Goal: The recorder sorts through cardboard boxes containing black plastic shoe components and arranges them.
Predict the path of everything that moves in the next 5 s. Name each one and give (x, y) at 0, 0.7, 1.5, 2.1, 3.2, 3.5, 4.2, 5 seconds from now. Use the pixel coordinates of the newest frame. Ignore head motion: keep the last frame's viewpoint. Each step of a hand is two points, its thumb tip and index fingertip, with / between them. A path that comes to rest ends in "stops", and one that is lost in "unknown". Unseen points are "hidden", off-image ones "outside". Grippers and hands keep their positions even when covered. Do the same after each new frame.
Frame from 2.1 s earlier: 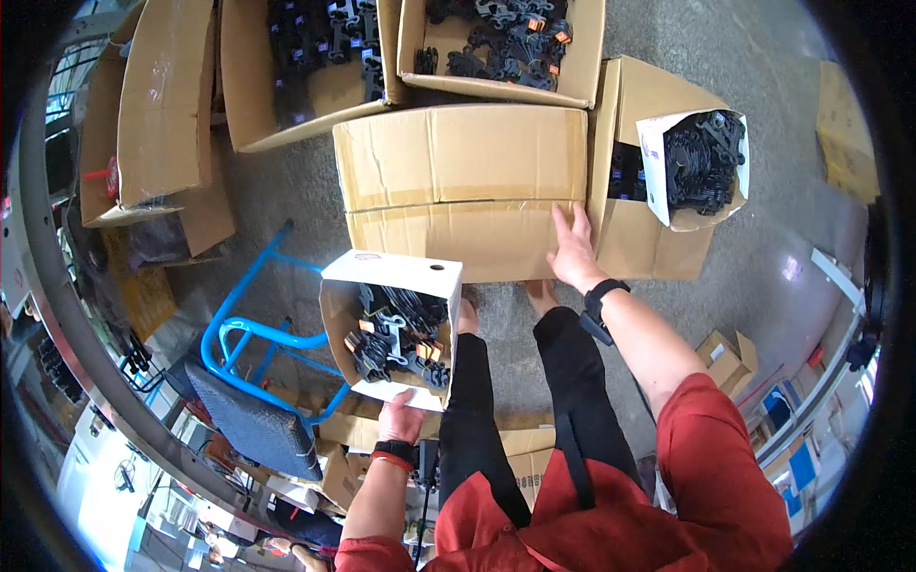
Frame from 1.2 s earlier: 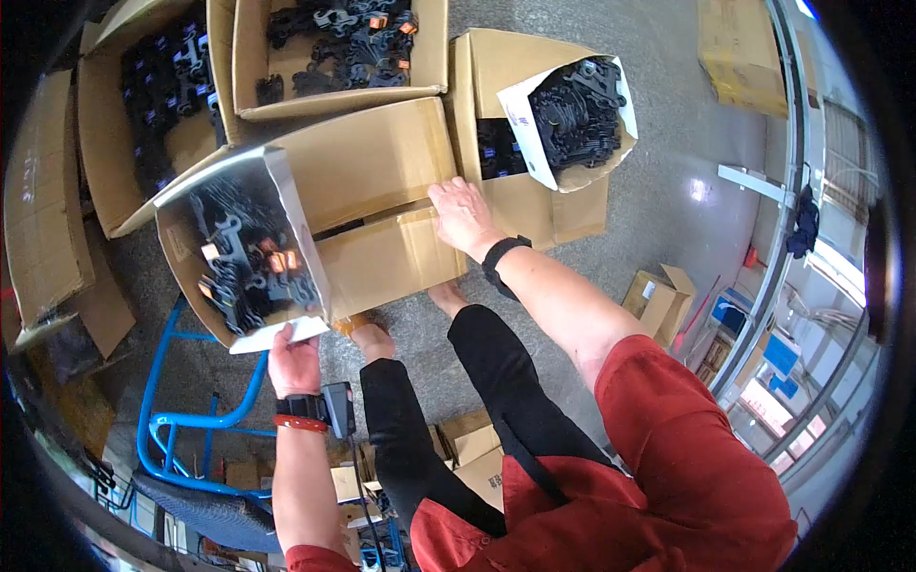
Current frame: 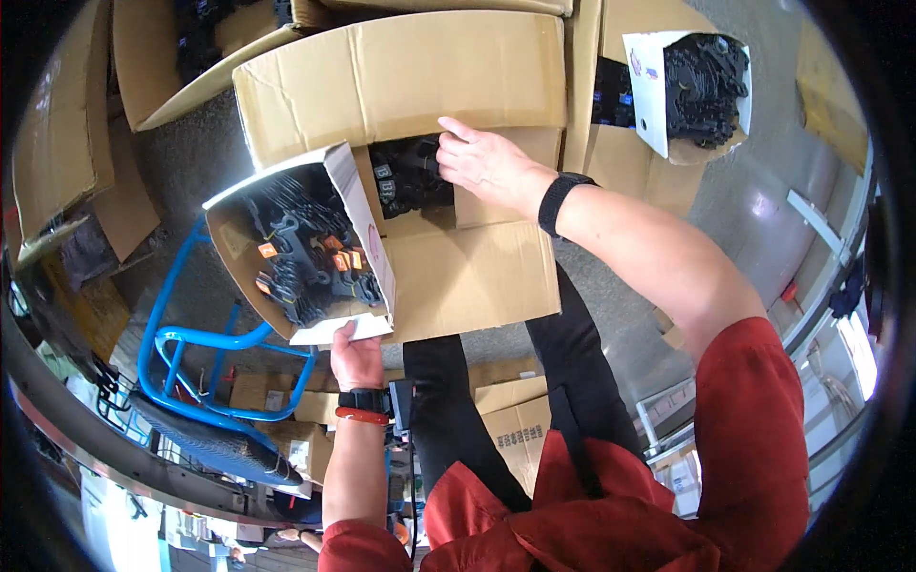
white shoebox of orange-tagged black hangers: (303, 246) (327, 299) (402, 361) (445, 345) (428, 386) (488, 446) (533, 459) (520, 457)
large cardboard box of blue- and grey-tagged black hangers: (412, 179) (419, 168) (426, 212) (378, 160) (437, 181) (465, 178) (464, 159) (465, 155)
left hand: (348, 324)/(346, 316) (381, 364)/(372, 356) (456, 395)/(451, 391) (489, 371)/(485, 367) (477, 401)/(471, 390) (518, 407)/(513, 397) (487, 248)/(476, 249) (481, 263)/(473, 261)
right hand: (459, 169)/(461, 166) (566, 148)/(505, 97) (499, 303)/(446, 253) (456, 185)/(425, 169) (545, 185)/(517, 181) (574, 167)/(545, 169) (579, 150)/(546, 153) (578, 145)/(546, 147)

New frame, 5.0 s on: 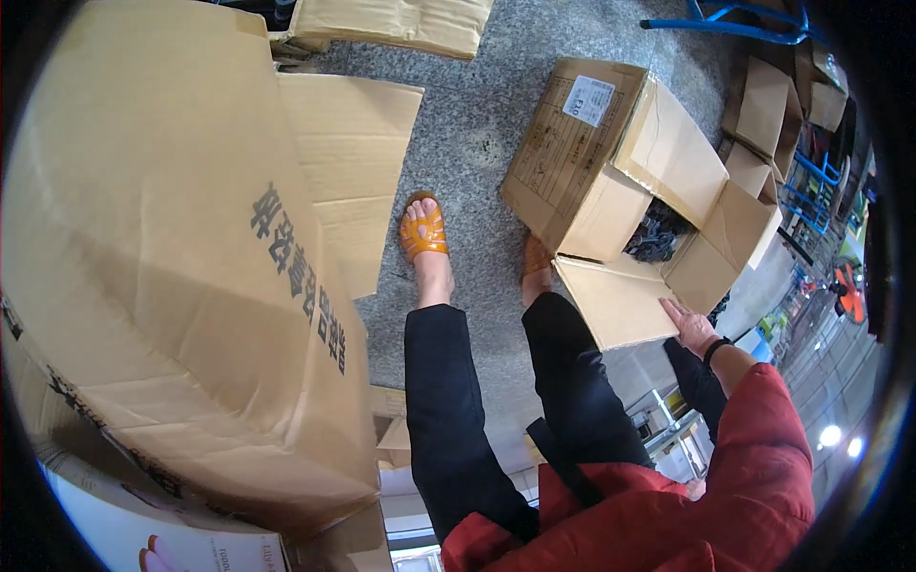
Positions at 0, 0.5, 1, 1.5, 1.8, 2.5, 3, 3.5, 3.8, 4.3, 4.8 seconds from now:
white shoebox of orange-tagged black hangers: (157, 536) (147, 515) (160, 505) (158, 502) (160, 491) hidden hidden outside outside outside outside
large cardboard box of blue- and grey-tagged black hangers: (630, 200) (629, 203) (642, 204) (631, 197) (630, 205) (585, 163) (559, 154) (514, 141) (541, 151) (568, 172) (595, 177)
left hand: (435, 217)/(421, 198) (420, 281)/(405, 258) (337, 551)/(300, 534) (325, 559)/(286, 542) (305, 561)/(278, 536) outside unknown
right hand: (681, 329)/(666, 298) (657, 356)/(660, 304) (649, 279)/(656, 257) (661, 174)/(651, 184) (694, 183)/(682, 187) (654, 108)/(680, 87) (628, 175)/(657, 171) (493, 230)/(489, 193) (539, 226)/(532, 218) (654, 226)/(654, 221) (687, 261)/(691, 244)

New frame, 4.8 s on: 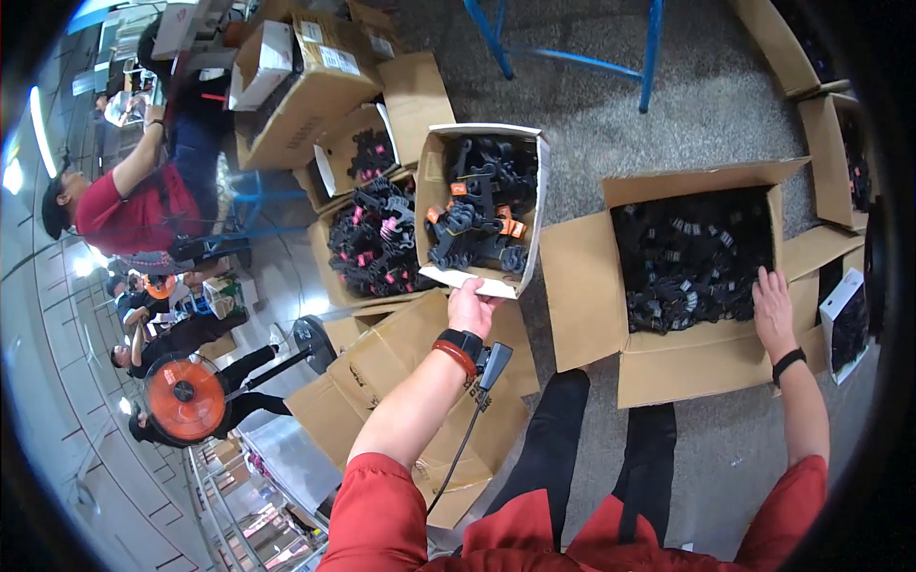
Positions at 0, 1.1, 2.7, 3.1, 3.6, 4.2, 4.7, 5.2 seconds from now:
white shoebox of orange-tagged black hangers: (482, 207) outside outside stops
large cardboard box of blue- and grey-tagged black hangers: (691, 265) (690, 248) (699, 240) stops
plain brown carton with bent flaps: hidden hidden (565, 558) (565, 558) (565, 558) (565, 558) (565, 561) (646, 541)
left hand: (479, 278)/(477, 274) outside unknown
right hand: (764, 301)/(762, 282) (775, 294)/(803, 267) (699, 453)/(710, 447) (568, 515)/(569, 513) (549, 542)/(547, 539) (559, 568)/(560, 568) (566, 555)/(565, 553) (613, 552)/(614, 551)

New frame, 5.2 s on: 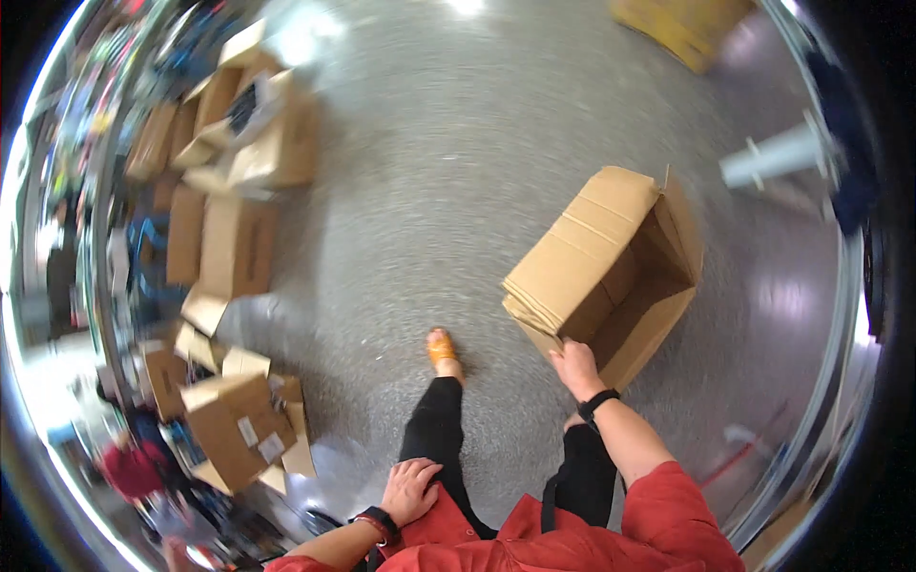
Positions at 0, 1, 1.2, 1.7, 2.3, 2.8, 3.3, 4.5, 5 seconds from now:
bunch of black plastic hangers: hidden hidden hidden hidden hidden (211, 230) (194, 236) (248, 158) hidden
plain brown carton with bent flaps: (608, 279) (325, 165) stops
left hand: (437, 487)/(440, 468) (218, 310)/(210, 301) (213, 291)/(200, 282) (253, 306)/(256, 302) (219, 248)/(203, 239) (227, 249)/(216, 232) (212, 262)/(206, 247) (231, 225)/(232, 216) (235, 237)/(228, 217)
right hand: (552, 352)/(560, 348) (273, 220)/(280, 217) (212, 237)/(206, 231) (258, 253)/(256, 244) (220, 220)/(209, 207) (229, 225)/(215, 212) (206, 244)/(203, 226) (236, 211)/(234, 200) (241, 226)/(230, 208)

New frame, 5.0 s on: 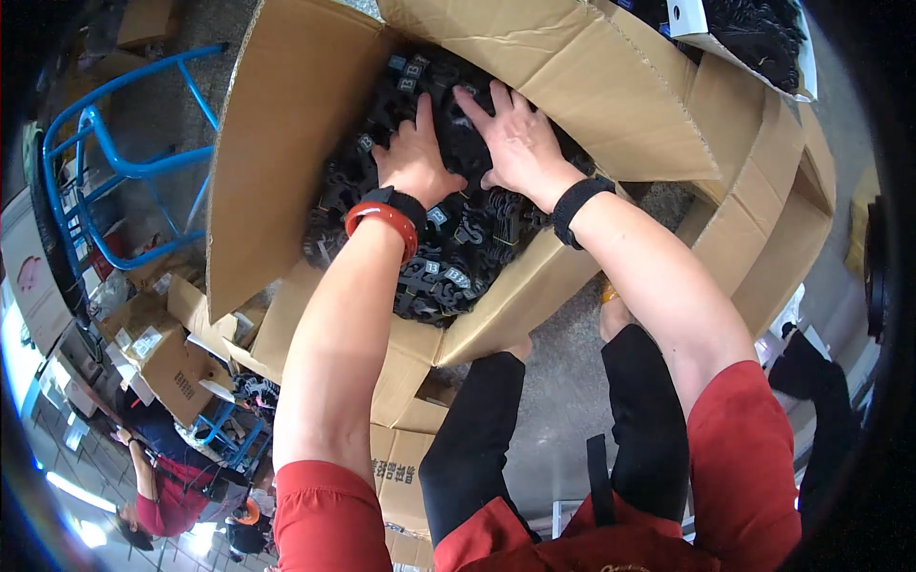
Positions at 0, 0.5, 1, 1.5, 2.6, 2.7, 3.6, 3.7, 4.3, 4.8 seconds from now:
bunch of black plastic hangers: (455, 136) (443, 140) (359, 285) (807, 294) hidden hidden hidden hidden hidden hidden
bunch of black plastic hangers: hidden hidden hidden hidden (431, 228) (440, 229) (424, 295) (504, 334) (795, 270) hidden
left hand: (458, 184)/(423, 102) (439, 178)/(416, 126) (363, 353)/(294, 305) (791, 343)/(801, 295) (384, 273)/(366, 246) (401, 271)/(390, 239) (412, 360)/(390, 316) (473, 400)/(448, 343) (742, 338)/(759, 292) (453, 286)/(412, 221)
right hand: (494, 167)/(465, 93) (494, 171)/(465, 127) (428, 322)/(397, 296) (805, 344)/(820, 308) (526, 206)/(552, 165) (506, 235)/(532, 179) (418, 342)/(421, 296) (486, 380)/(486, 318) (787, 304)/(795, 287) (461, 238)/(459, 182)

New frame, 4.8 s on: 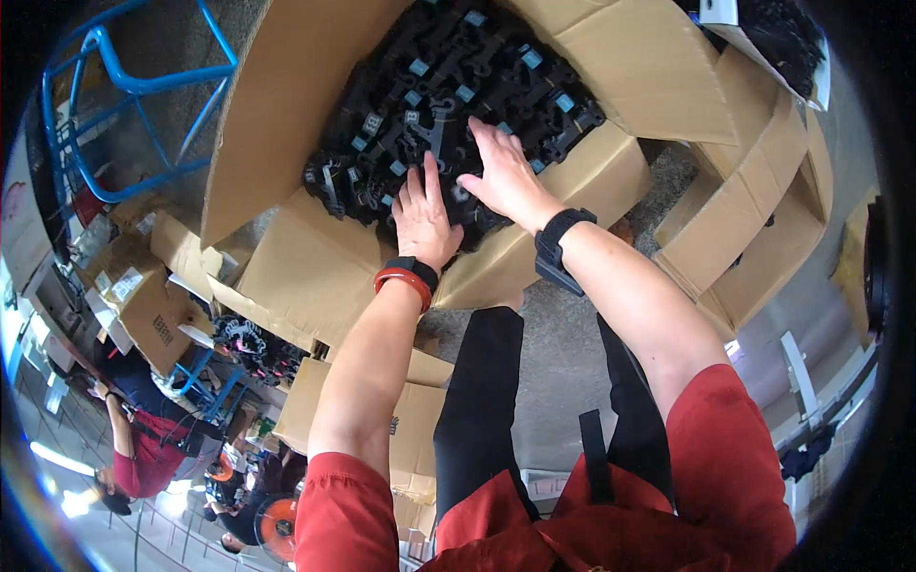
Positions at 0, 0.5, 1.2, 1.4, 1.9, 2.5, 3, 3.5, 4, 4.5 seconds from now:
bunch of black plastic hangers: (451, 179) (434, 206) (458, 217) (453, 225) (482, 299) hidden hidden hidden hidden hidden
bunch of black plastic hangers: hidden hidden hidden hidden hidden hidden (423, 227) (387, 282) (766, 326) (754, 250)
left hand: (454, 226)/(421, 155) (424, 228)/(420, 200) (428, 251)/(431, 226) (427, 244)/(434, 223) (463, 329)/(453, 314) (646, 279)/(657, 246) (444, 252)/(417, 202) (427, 284)/(394, 274) (750, 350)/(747, 307) (440, 254)/(440, 244)
right hand: (469, 176)/(474, 120) (446, 219)/(448, 191) (487, 188)/(492, 159) (433, 167)/(409, 135) (512, 201)/(508, 153) (742, 262)/(742, 229) (478, 203)/(465, 194) (563, 239)/(561, 198) (787, 341)/(773, 305) (690, 284)/(686, 271)

